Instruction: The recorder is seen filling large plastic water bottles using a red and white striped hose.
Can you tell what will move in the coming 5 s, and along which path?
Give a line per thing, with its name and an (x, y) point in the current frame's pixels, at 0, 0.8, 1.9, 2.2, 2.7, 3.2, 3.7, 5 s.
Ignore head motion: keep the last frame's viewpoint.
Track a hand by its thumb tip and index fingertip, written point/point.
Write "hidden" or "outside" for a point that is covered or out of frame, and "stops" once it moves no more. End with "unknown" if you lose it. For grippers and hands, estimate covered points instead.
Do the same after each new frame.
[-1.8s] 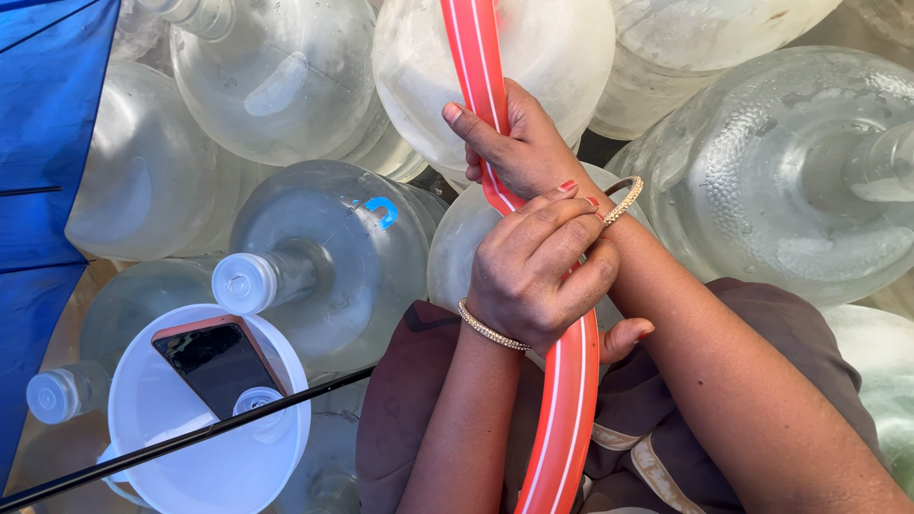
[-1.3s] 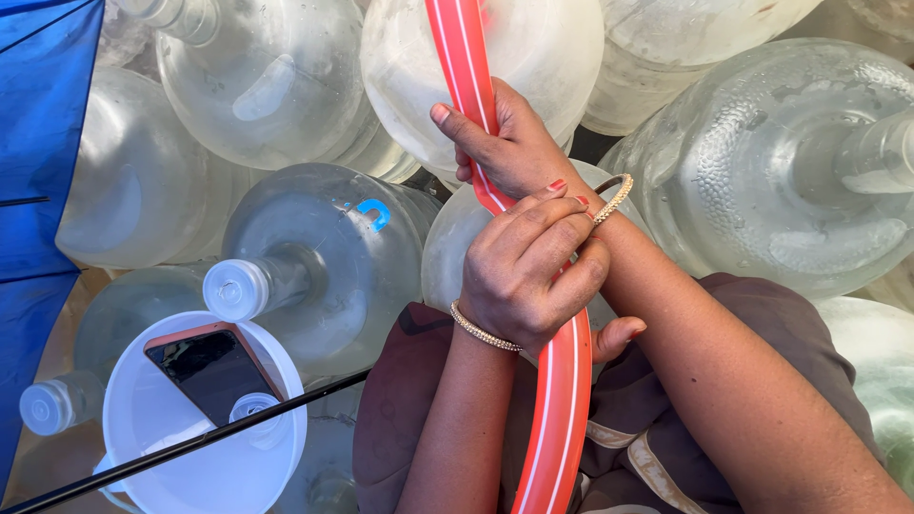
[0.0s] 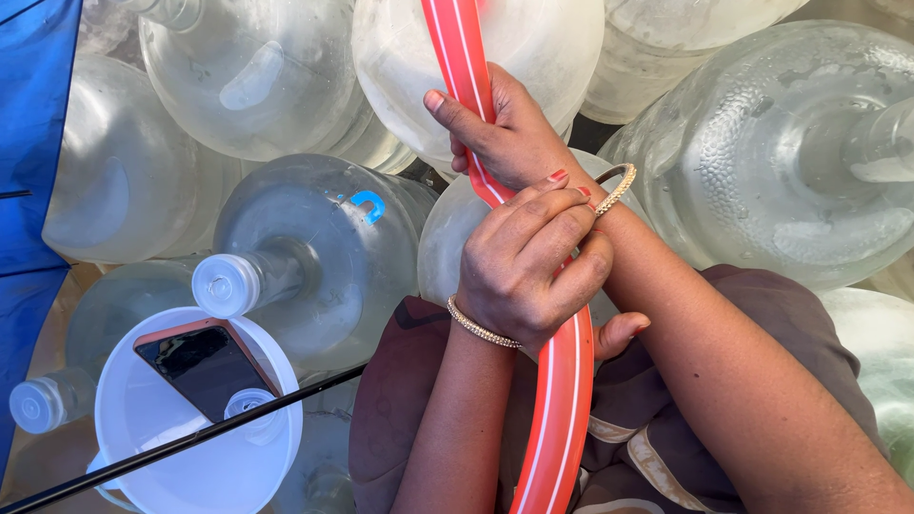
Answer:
left hand: (657, 310)/(597, 243) (655, 316)/(597, 248) (653, 320)/(598, 248) (655, 321)/(598, 248) (652, 321)/(598, 250) (653, 326)/(598, 250) (653, 322)/(594, 251) (649, 332)/(595, 256)
right hand: (432, 96)/(443, 99) (429, 96)/(441, 96) (430, 93)/(451, 127) (429, 92)/(451, 127) (429, 94)/(451, 128) (432, 94)/(448, 130) (432, 94)/(438, 120) (435, 98)/(446, 124)

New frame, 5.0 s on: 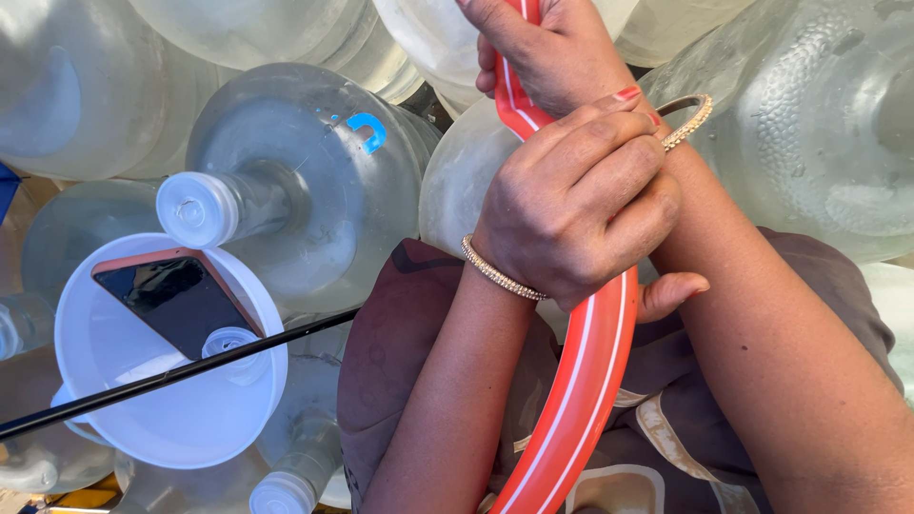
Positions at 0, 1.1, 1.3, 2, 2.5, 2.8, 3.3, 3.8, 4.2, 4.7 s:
left hand: (716, 284)/(657, 191) (725, 271)/(655, 185) (731, 265)/(660, 181) (728, 257)/(674, 172) (732, 257)/(680, 161) (726, 241)/(665, 147) (731, 246)/(670, 150) (735, 255)/(670, 175) (732, 256)/(682, 167) (731, 261)/(670, 166)
right hand: outside/(474, 31) outside/(477, 42) outside outside outside outside outside outside outside outside/(484, 1)

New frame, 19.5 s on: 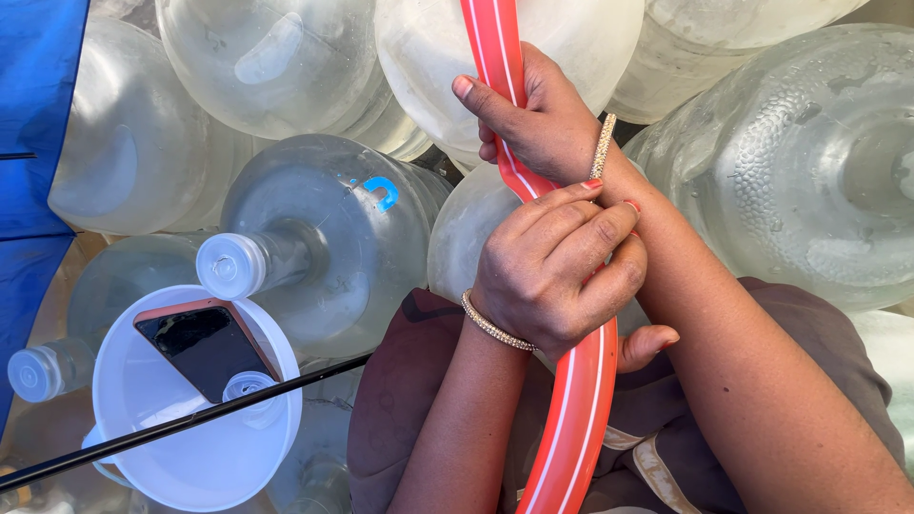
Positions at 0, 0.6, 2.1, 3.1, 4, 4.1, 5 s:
left hand: (683, 324)/(634, 246) (682, 328)/(627, 256) (671, 344)/(622, 261) (670, 342)/(624, 258) (656, 328)/(624, 255) stops
right hand: (460, 83)/(473, 77) (461, 83)/(475, 80) (459, 87)/(475, 124) (466, 86)/(480, 120) (465, 89)/(477, 118) (466, 89)/(474, 116) (468, 86)/(472, 103)

